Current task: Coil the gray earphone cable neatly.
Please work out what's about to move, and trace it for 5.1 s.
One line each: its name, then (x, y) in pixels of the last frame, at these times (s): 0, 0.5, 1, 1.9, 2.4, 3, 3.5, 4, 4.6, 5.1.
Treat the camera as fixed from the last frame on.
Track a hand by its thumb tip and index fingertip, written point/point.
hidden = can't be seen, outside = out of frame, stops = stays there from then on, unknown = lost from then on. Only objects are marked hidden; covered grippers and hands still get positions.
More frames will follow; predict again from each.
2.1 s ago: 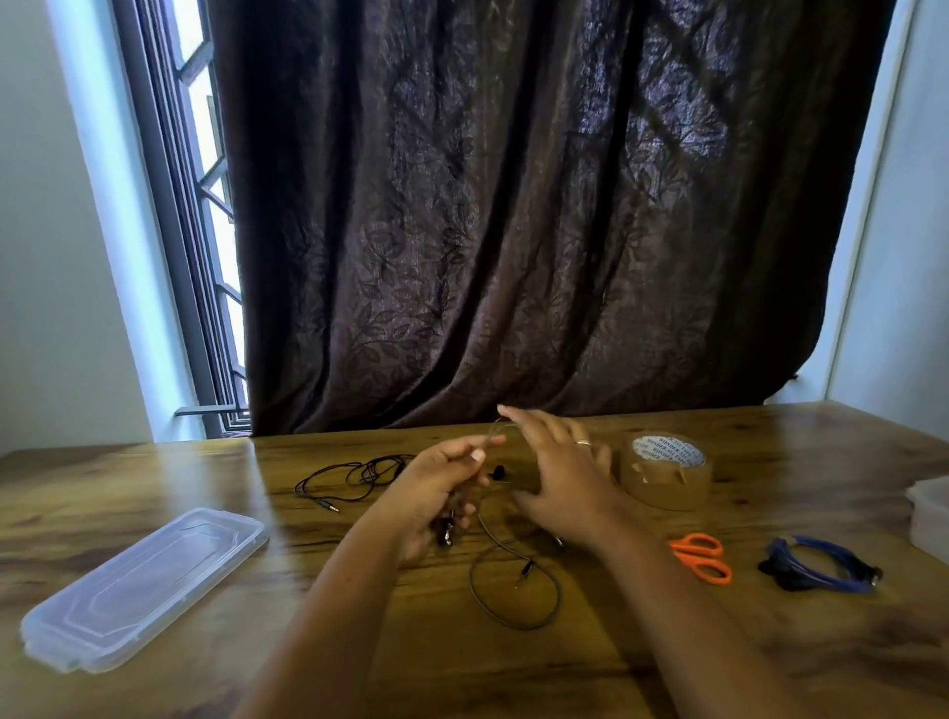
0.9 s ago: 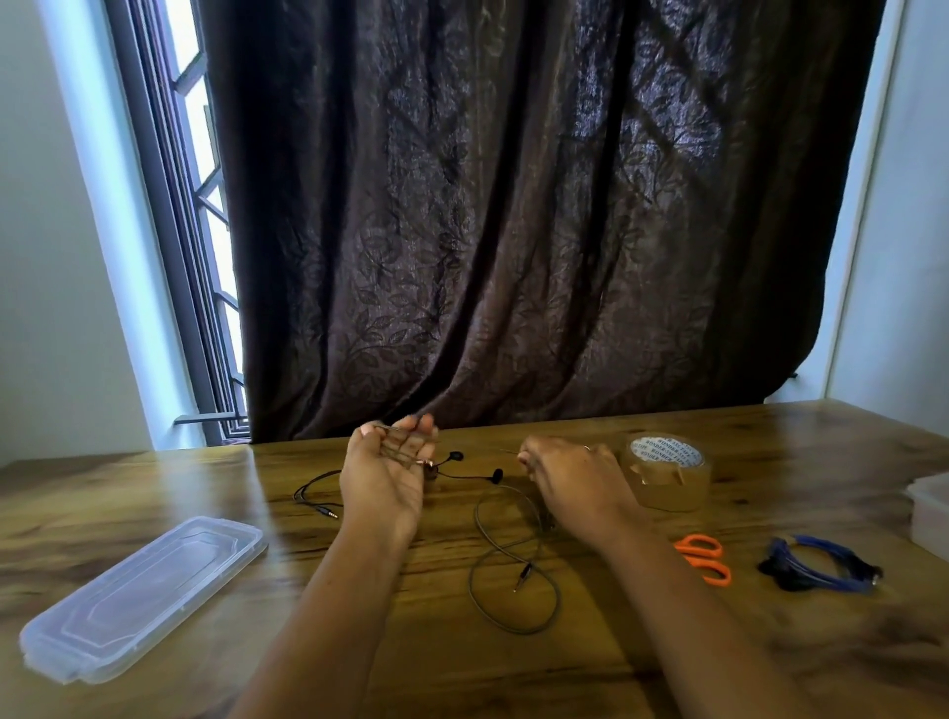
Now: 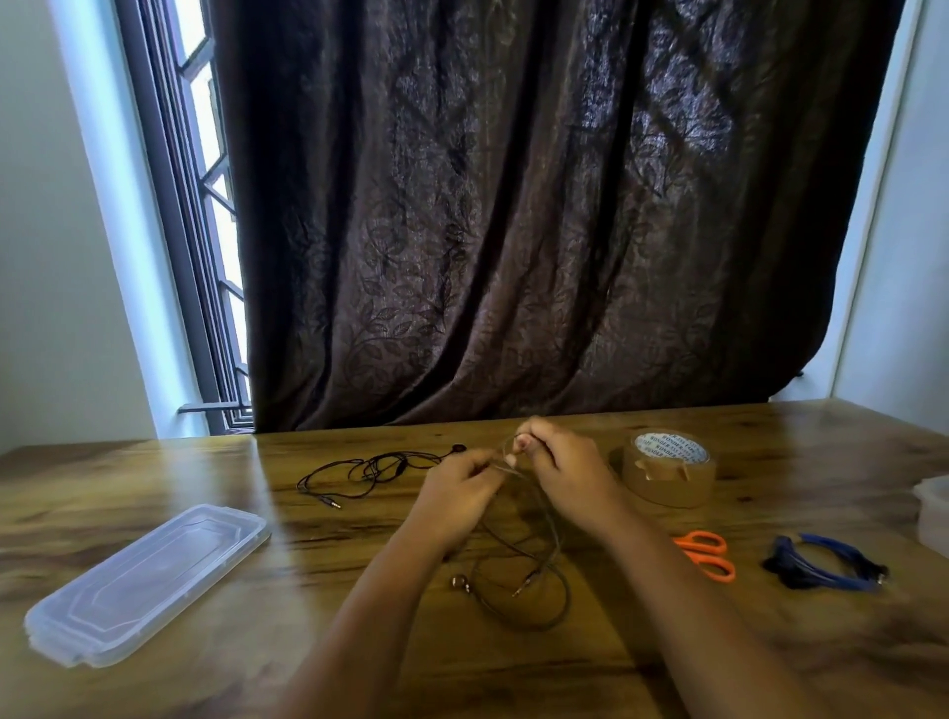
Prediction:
gray earphone cable: (512, 541) (513, 511) (517, 526) (493, 540) (485, 547) (466, 528) (500, 503) (514, 524) (471, 515) (464, 517)
left hand: (512, 457)/(519, 469) (466, 465)/(506, 441) (496, 439)/(499, 477) (433, 463)/(423, 435) (495, 447)/(507, 446) (415, 458)/(430, 449) (520, 444)/(536, 458) (494, 460)/(516, 468) (383, 413)/(412, 429) (403, 425)/(410, 423)
right hand: (522, 439)/(512, 451) (510, 433)/(506, 438) (499, 446)/(489, 447) (536, 426)/(528, 429) (509, 455)/(501, 452) (580, 441)/(539, 412) (522, 414)/(518, 419) (519, 399)/(493, 432) (567, 406)/(560, 427) (537, 437)/(548, 434)

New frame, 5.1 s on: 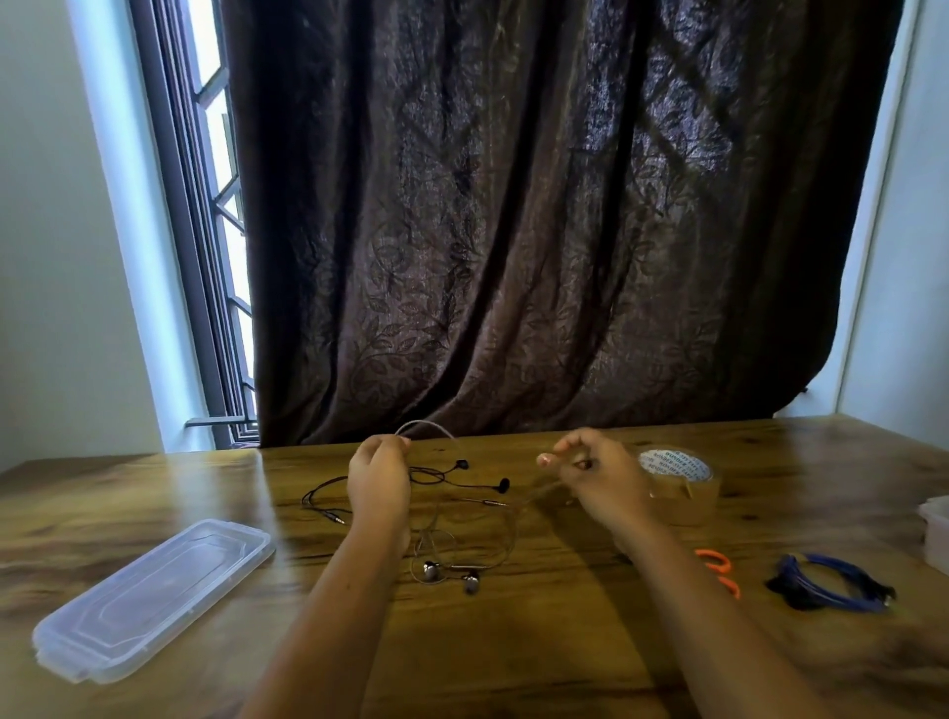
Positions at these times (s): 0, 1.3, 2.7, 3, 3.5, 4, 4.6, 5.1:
gray earphone cable: (467, 534) (499, 534) (481, 546) (485, 540) (453, 553) (464, 557) (467, 557) (477, 549)
left hand: (408, 441)/(414, 439) (460, 426)/(494, 409) (479, 438)/(496, 460) (465, 430)/(481, 438) (435, 425)/(376, 393) (471, 491)/(501, 467) (494, 471)/(498, 498) (485, 449)/(507, 486)
right hand: (540, 454)/(551, 450) (588, 426)/(560, 435) (550, 420)/(535, 432) (534, 441)/(522, 451) (465, 505)/(478, 523) (484, 476)/(477, 472) (510, 465)/(510, 470) (520, 452)/(509, 452)

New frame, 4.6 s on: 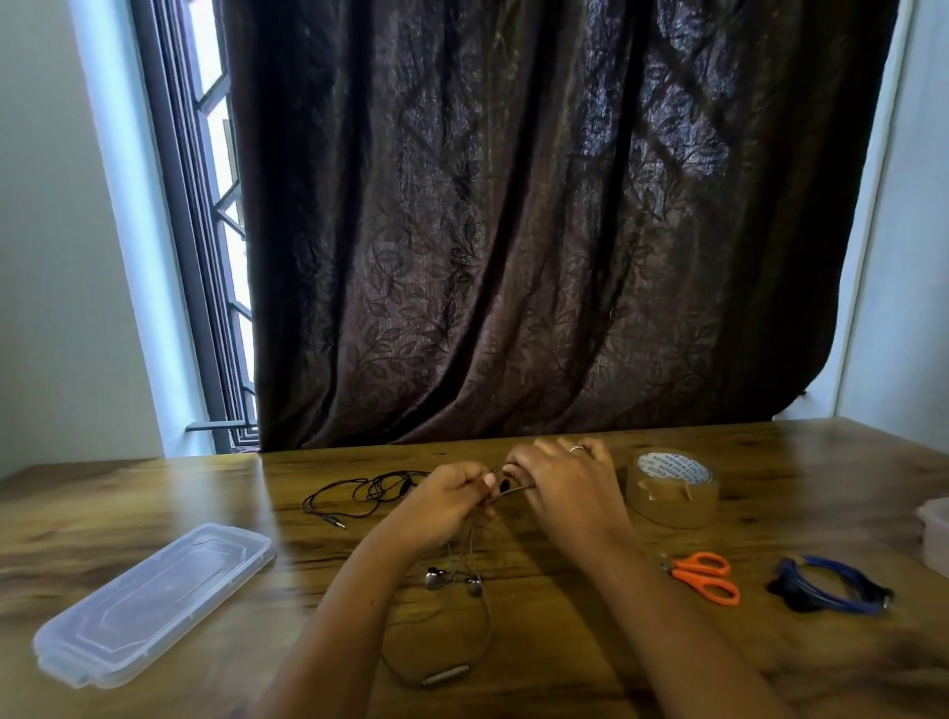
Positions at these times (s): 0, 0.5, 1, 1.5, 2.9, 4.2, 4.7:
gray earphone cable: (467, 560) (478, 552) (478, 549) (455, 564) (488, 531) (465, 519) (524, 509)
left hand: (494, 474)/(499, 501) (485, 452)/(507, 490) (485, 454)/(518, 465) (392, 414)/(376, 393) (478, 441)/(509, 467) (485, 421)/(514, 465) (536, 474)/(543, 502)
right hand: (510, 468)/(510, 473) (520, 455)/(509, 455) (528, 464)/(512, 452) (467, 524)/(463, 522) (518, 461)/(505, 405) (472, 464)/(461, 495) (542, 417)/(518, 457)

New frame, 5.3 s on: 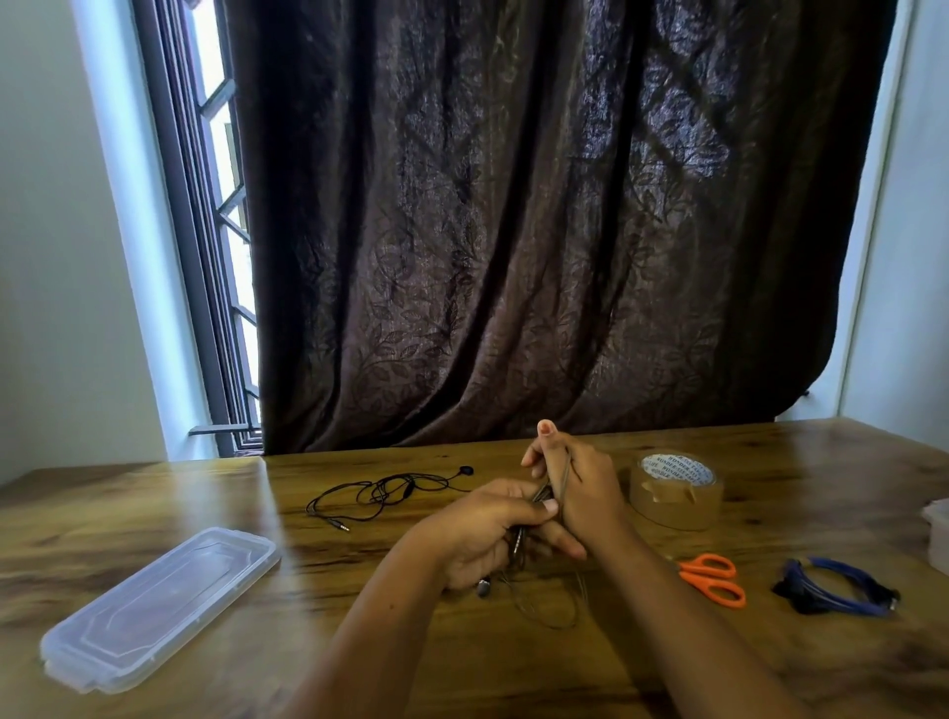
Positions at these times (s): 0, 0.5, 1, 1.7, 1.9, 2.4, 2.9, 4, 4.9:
gray earphone cable: (526, 526) (514, 497) (478, 470) (473, 497) (490, 496) (503, 514) (509, 516) (472, 477) (506, 510)
left hand: (558, 505)/(579, 519) (517, 446)/(570, 473) (437, 408)/(485, 408) (463, 427)/(509, 447) (495, 433)/(534, 481) (524, 473)/(556, 510) (533, 497)/(553, 521) (434, 417)/(452, 395) (516, 478)/(532, 507)
right hand: (545, 420)/(526, 464) (563, 414)/(543, 461) (503, 477)/(495, 499) (491, 461)/(471, 458) (510, 442)/(500, 450) (536, 426)/(527, 437) (534, 416)/(519, 433) (477, 483)/(472, 452) (499, 457)/(496, 462)

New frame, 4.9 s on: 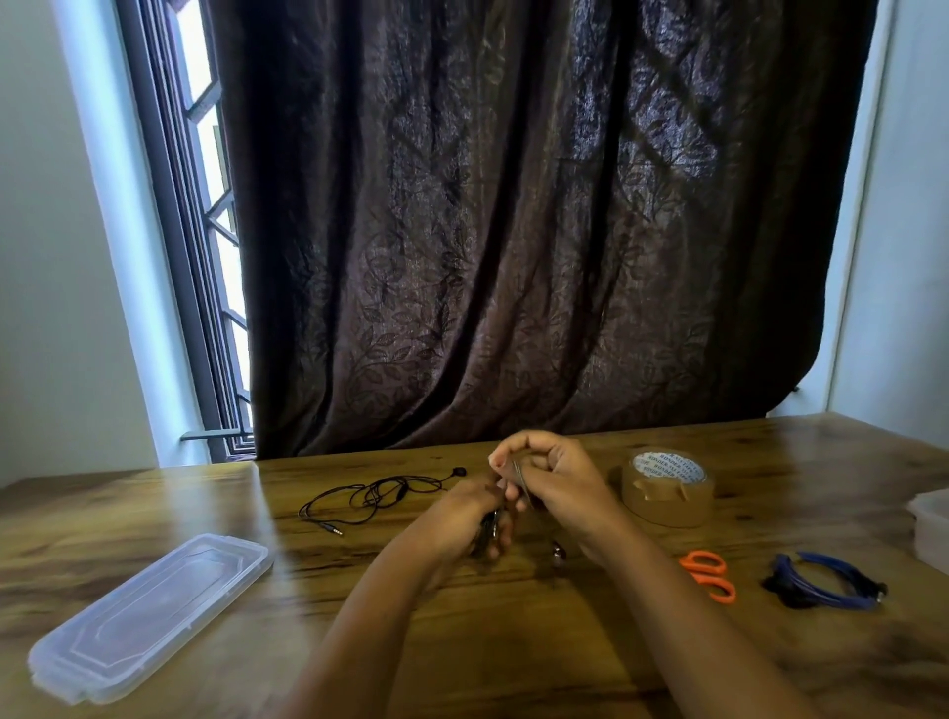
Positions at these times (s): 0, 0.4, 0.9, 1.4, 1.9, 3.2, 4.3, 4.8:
gray earphone cable: (498, 511) (520, 496) (463, 461) (451, 455) (440, 465) (462, 458) (492, 511) (497, 533)
left hand: (507, 478)/(523, 507) (524, 459)/(553, 507) (443, 419)/(466, 395) (429, 412)/(428, 378) (425, 414)/(430, 380) (436, 421)/(480, 409) (479, 457)/(492, 484) (478, 474)/(491, 502)
right hand: (491, 458)/(487, 463) (541, 436)/(539, 446) (478, 486)/(472, 476) (448, 500)/(457, 488) (453, 513)/(460, 473) (483, 465)/(461, 478) (505, 460)/(497, 466) (503, 477)/(500, 491)

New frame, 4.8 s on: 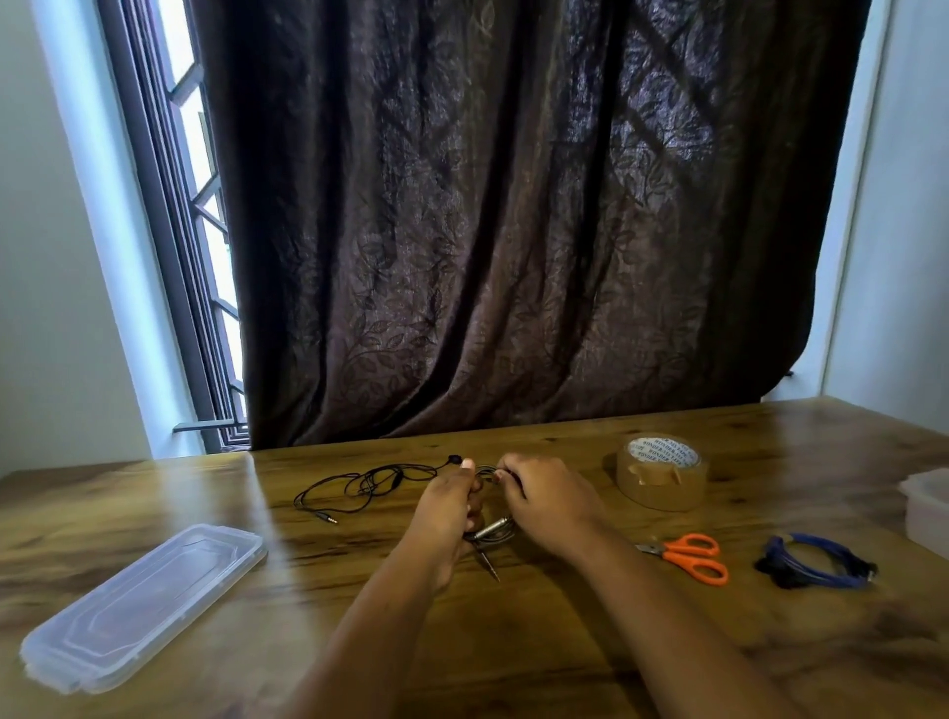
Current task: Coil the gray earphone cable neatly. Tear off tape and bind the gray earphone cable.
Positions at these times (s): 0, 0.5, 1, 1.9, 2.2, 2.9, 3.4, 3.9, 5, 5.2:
gray earphone cable: (491, 519) (510, 542) (573, 560) (548, 553) (552, 555) (577, 544) stops
brown packing tape roll: (661, 473) (661, 473) (661, 473) (657, 472) (640, 475) (599, 475) (588, 478) (597, 484) (606, 487) (604, 487)
orange-handled scissors: (684, 557) (684, 557) (684, 557) (684, 557) (684, 557) (684, 557) (684, 557) (681, 557) (645, 560) (642, 553)
left hand: (471, 461)/(485, 489) (491, 473)/(504, 507) (539, 491)/(554, 523) (521, 501)/(518, 506) (525, 507)/(519, 497) (574, 491)/(584, 472) (578, 485)/(584, 480) (585, 485)/(593, 468) (566, 493)/(577, 501) (564, 492)/(570, 494)
right hand: (496, 464)/(493, 477) (523, 482)/(525, 485) (698, 556)/(691, 532) (678, 462)/(668, 460) (663, 465)/(652, 461) (616, 473)/(604, 475) (606, 489)/(588, 464) (670, 555)/(654, 546) (641, 557)/(636, 550) (632, 562)/(629, 544)

